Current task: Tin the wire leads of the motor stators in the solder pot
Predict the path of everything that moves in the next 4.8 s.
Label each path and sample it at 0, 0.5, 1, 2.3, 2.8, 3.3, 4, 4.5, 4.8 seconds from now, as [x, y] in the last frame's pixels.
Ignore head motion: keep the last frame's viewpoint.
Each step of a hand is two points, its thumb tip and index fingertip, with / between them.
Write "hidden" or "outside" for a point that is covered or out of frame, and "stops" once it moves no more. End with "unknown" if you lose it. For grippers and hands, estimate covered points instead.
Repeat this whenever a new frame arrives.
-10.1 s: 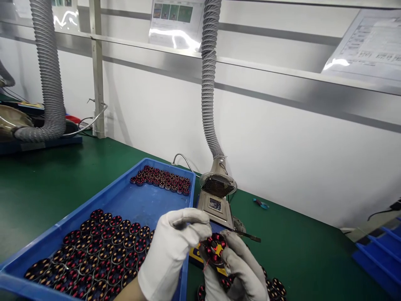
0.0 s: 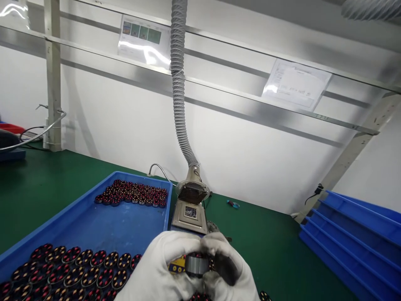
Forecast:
round motor stator with red windings: [197, 263] [198, 268] [196, 254] [190, 254] [190, 247] [188, 248] [193, 253] [194, 250] [187, 257]
left hand: [201, 264]/[216, 257] [203, 268]/[211, 252] [197, 257]/[199, 237] [193, 268]/[201, 244] [183, 255]/[192, 251] [174, 257]/[190, 257] [191, 262]/[201, 239] [191, 265]/[198, 233] [178, 236]/[181, 240]
right hand: [210, 275]/[202, 246] [210, 260]/[204, 251] [205, 253]/[207, 230] [198, 247]/[195, 235] [188, 249]/[189, 236] [188, 253]/[186, 235] [201, 244]/[191, 237] [206, 247]/[195, 232] [199, 251]/[186, 234]

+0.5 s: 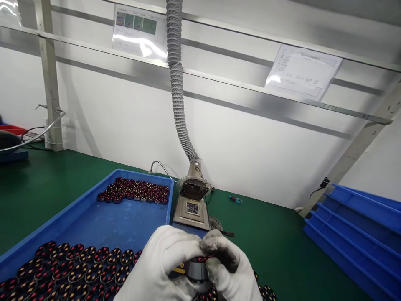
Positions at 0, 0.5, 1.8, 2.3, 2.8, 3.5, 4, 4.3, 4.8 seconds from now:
round motor stator with red windings: [197, 268] [195, 253] [189, 253] [189, 246] [187, 247] [192, 252] [193, 248] [186, 256] [188, 256]
left hand: [203, 267]/[211, 251] [196, 257]/[198, 235] [192, 267]/[200, 243] [182, 254]/[191, 250] [173, 256]/[189, 256] [191, 261]/[200, 238] [190, 265]/[196, 231] [176, 235]/[180, 239] [171, 257]/[178, 252]
right hand: [210, 259]/[204, 250] [204, 252]/[206, 227] [198, 246]/[195, 233] [188, 248]/[189, 234] [188, 252]/[185, 233] [201, 242]/[190, 235] [206, 246]/[195, 230] [198, 250]/[185, 232] [200, 259]/[190, 232]

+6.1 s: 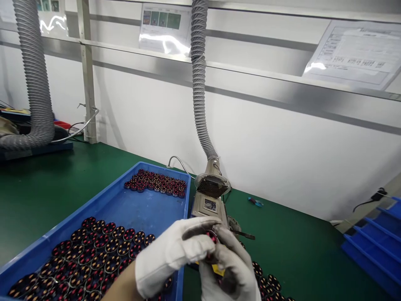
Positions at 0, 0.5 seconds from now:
left hand: [218, 243]/[227, 225] [207, 239]/[212, 223]

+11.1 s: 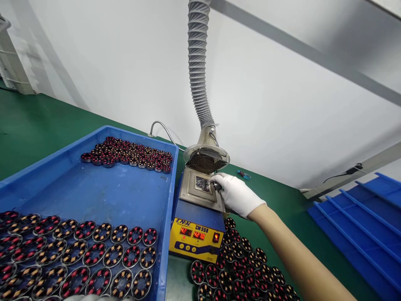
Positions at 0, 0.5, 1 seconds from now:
round motor stator with red windings: [217, 183] [244, 204] outside
right hand: [226, 190]/[209, 183] [241, 214]/[238, 193] outside/[243, 276]

